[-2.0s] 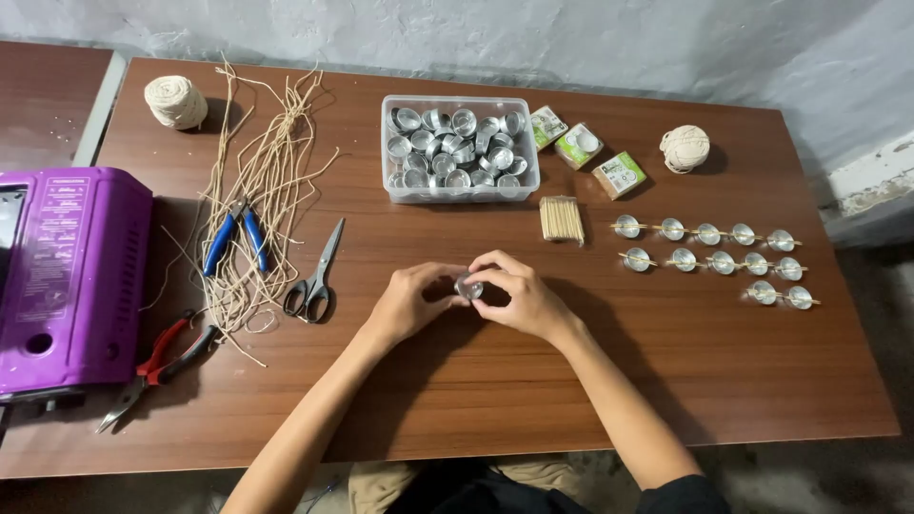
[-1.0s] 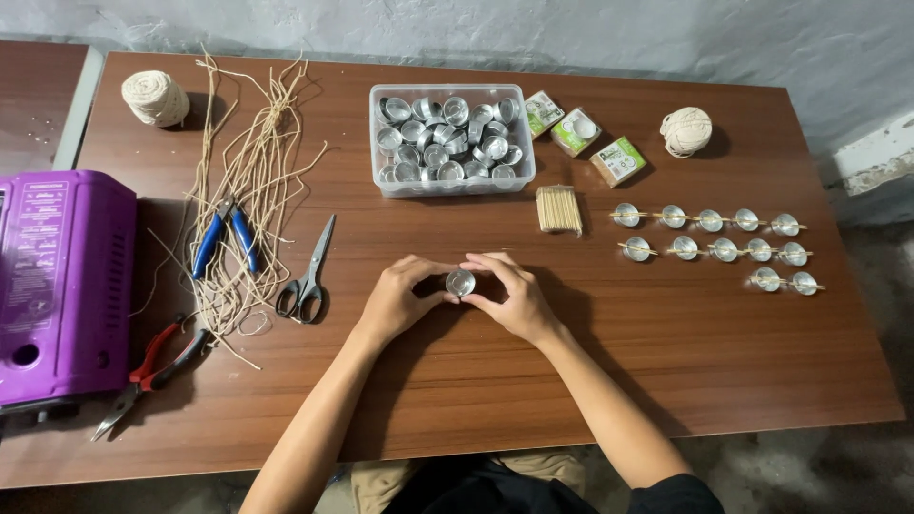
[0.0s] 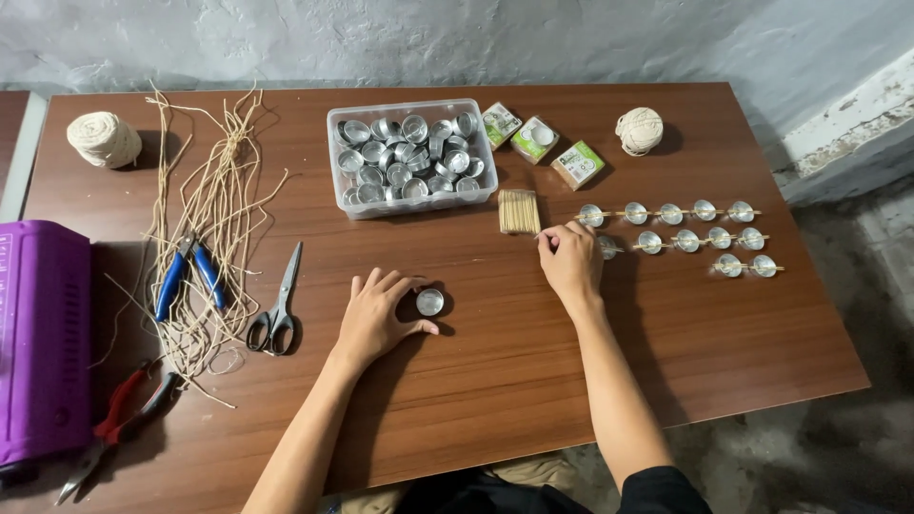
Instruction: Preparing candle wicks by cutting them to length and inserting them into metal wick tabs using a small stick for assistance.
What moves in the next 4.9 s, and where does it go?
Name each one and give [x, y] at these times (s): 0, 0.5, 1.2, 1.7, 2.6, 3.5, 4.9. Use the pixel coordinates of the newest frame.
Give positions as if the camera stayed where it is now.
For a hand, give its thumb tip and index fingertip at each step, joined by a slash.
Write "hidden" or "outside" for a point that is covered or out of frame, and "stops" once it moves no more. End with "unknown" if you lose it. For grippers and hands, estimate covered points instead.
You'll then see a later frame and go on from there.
pair of wooden toothpicks: hidden hidden hidden [534, 221] [501, 282] [435, 285] [409, 300]
coil of thin wire: [223, 357] [223, 357] [223, 357] [223, 357] [223, 357] [223, 357] [193, 387]
left hand: [439, 334]/[428, 283] [439, 335]/[428, 283] [438, 334]/[429, 283] [438, 333]/[428, 283] [437, 331]/[425, 283] [430, 326]/[416, 277] [225, 364]/[225, 371]
right hand: [543, 240]/[545, 239] [541, 235]/[546, 238] [538, 238]/[543, 239] [538, 241]/[542, 239] [527, 305]/[522, 300] [460, 282]/[460, 280] [334, 336]/[324, 328]

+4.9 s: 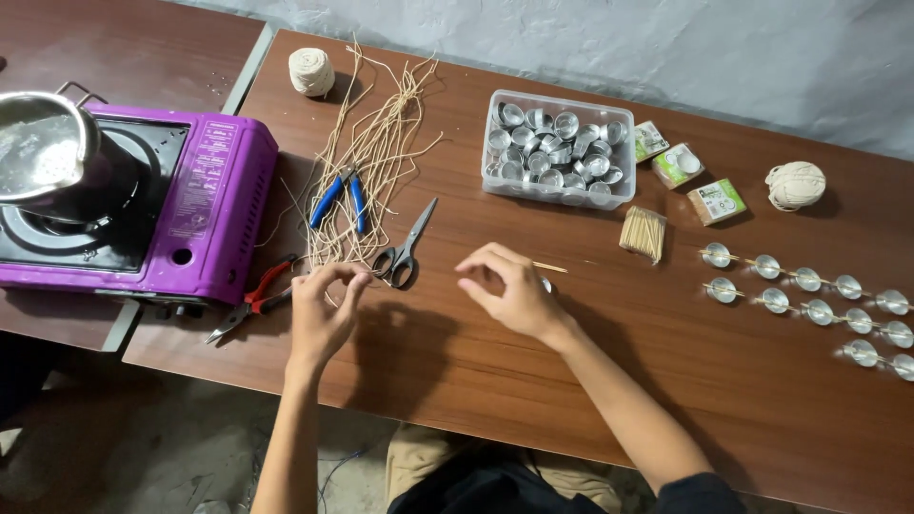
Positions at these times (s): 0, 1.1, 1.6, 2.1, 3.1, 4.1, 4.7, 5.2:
black-handled scissors: [404, 251] [404, 251] [404, 251] [404, 251] [435, 239] [461, 283] stops
coil of thin wire: [347, 283] [444, 257] [430, 269] [389, 260] [370, 245] [421, 240] [426, 248] [429, 253]
left hand: [371, 275]/[369, 280] [441, 252]/[442, 225] [423, 256]/[422, 257] [385, 252]/[385, 255] [367, 235]/[363, 242] [415, 234]/[410, 241] [425, 240]/[420, 251] [435, 249]/[424, 235]
right hand: [465, 280]/[459, 271] [458, 255]/[458, 247] [459, 262]/[463, 259] [445, 274]/[448, 273] [413, 278]/[431, 280] [473, 309]/[472, 283] [456, 310]/[447, 288] [456, 304]/[457, 311]

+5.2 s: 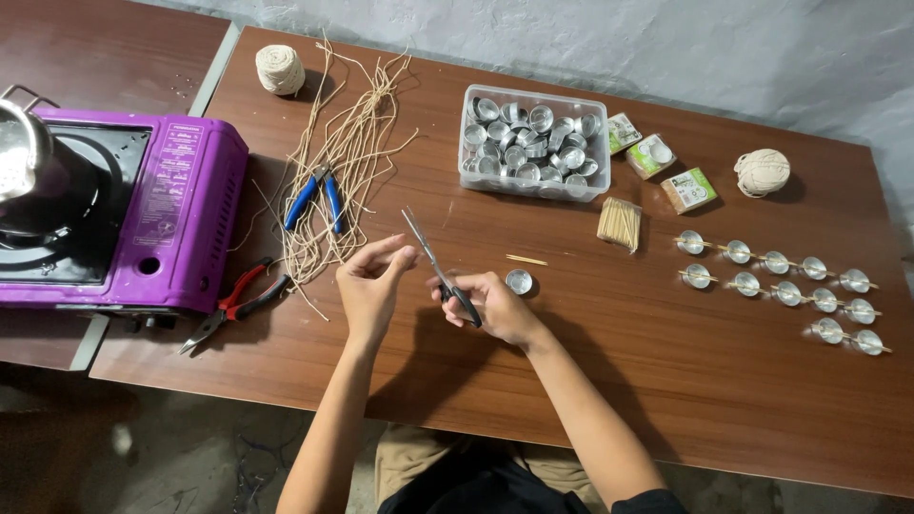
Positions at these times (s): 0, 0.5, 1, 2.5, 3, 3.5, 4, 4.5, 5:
black-handled scissors: [441, 277] [441, 278] [438, 280] [438, 289] [460, 281] [463, 265] [520, 249] [596, 254] [572, 264]
coil of thin wire: [410, 253] [412, 254] [412, 257] [417, 270] hidden hidden hidden [405, 250] [405, 250]
short piece of thin wire: hidden hidden hidden [433, 274] hidden hidden hidden hidden [459, 220]
long strand of wick string: hidden hidden hidden hidden hidden hidden hidden [328, 248] [356, 276]
left hand: [415, 249]/[403, 235] [417, 249]/[409, 246] [414, 247]/[408, 246] [426, 261]/[425, 258] [404, 274]/[394, 265] [378, 224]/[373, 210] [378, 195]/[374, 195] [486, 234]/[480, 221] [354, 278]/[355, 274]
right hand: [439, 303]/[440, 310] [440, 308]/[433, 305] [431, 307]/[428, 307] [425, 309]/[432, 318] [443, 305]/[447, 289] [451, 297]/[457, 269] [498, 279]/[506, 249] [572, 275]/[578, 250] [557, 284]/[551, 263]

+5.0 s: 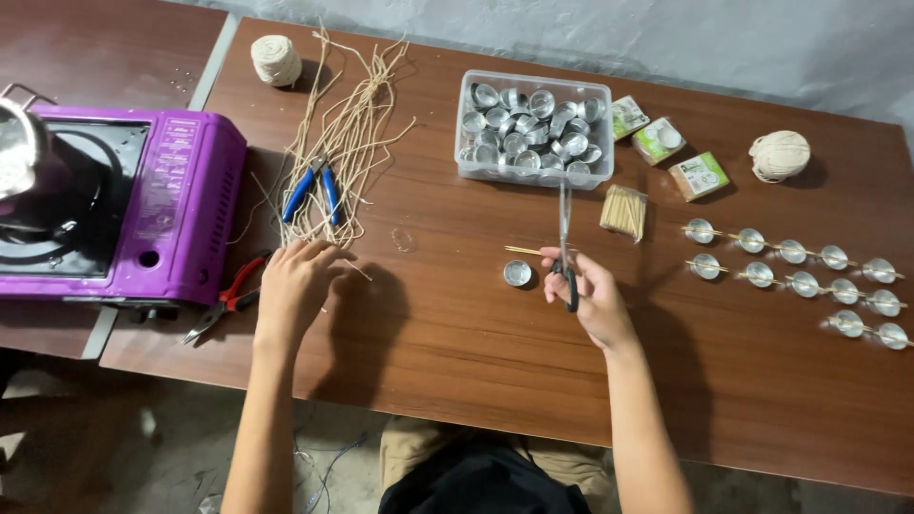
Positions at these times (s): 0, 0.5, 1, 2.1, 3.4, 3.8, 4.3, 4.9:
black-handled scissors: [564, 253] [456, 297] [402, 279] [432, 276] [422, 266] [413, 277] [416, 281] [421, 298]
short cut piece of wick: hidden hidden [400, 238] hidden [325, 220] [364, 250] [448, 289] [444, 270]
long strand of wick string: [351, 266] [370, 246] [371, 243] [322, 255] [340, 278] stops
left hand: [346, 268]/[348, 264] [365, 249]/[361, 247] [378, 245]/[365, 236] [366, 286]/[363, 275] [326, 223]/[314, 228] [360, 250]/[360, 248] [443, 290]/[441, 290] [449, 346]/[448, 324]
right hand: [550, 274]/[546, 252] [451, 329]/[442, 309] [390, 304]/[393, 291] [438, 309]/[442, 284] [435, 299]/[437, 267] [427, 314]/[429, 284] [456, 290]/[451, 281] [453, 273]/[453, 272]

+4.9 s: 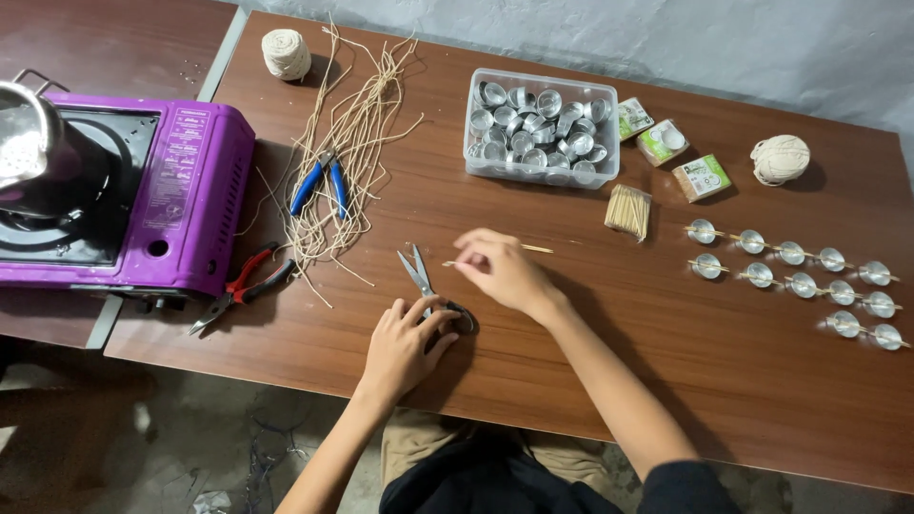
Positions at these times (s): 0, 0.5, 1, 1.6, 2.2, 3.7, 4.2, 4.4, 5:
pair of wooden toothpicks: [537, 248] [537, 248] [537, 248] [537, 248] [532, 247] [519, 222] [514, 233] [513, 234] [521, 234]
black-handled scissors: [427, 290] [398, 297] [358, 282] [364, 275] stops
short piece of thin wire: hidden hidden hidden hidden hidden [504, 219] [524, 213] [526, 212] [539, 209]
short cut piece of wick: [450, 263] [423, 241] [515, 238] [573, 254] [546, 246] [530, 228] [526, 234] stops
left hand: [454, 338]/[454, 316] [411, 337]/[413, 326] [376, 329]/[369, 305] [481, 246]/[481, 236] [486, 224]/[477, 218] [517, 223]/[509, 197] [518, 232]/[512, 215] [516, 232]/[508, 219] [517, 228]/[516, 221]
right hand: [459, 265]/[459, 264] [431, 243]/[430, 246] [525, 245]/[523, 243] [583, 262]/[581, 257] [545, 252]/[549, 244] [528, 229]/[529, 224] [532, 236]/[529, 228] [530, 235]/[526, 227] [538, 236]/[531, 228]

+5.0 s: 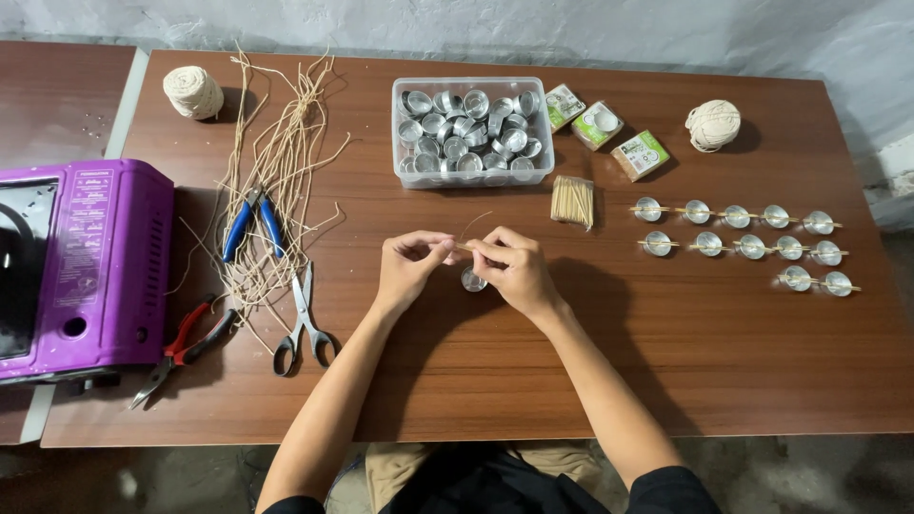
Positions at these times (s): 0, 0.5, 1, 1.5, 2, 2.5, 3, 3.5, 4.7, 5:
short piece of thin wire: [473, 221] [476, 219] [465, 233] [464, 234] [464, 241] [463, 237] hidden hidden hidden hidden
left hand: [455, 244]/[453, 236] [458, 243]/[456, 237] [461, 248]/[458, 240] [470, 263]/[459, 239] [467, 261]/[456, 242] [470, 254]/[456, 239] [463, 254]/[456, 243] [464, 254]/[443, 233] [467, 261]/[442, 243] [465, 266]/[442, 249]

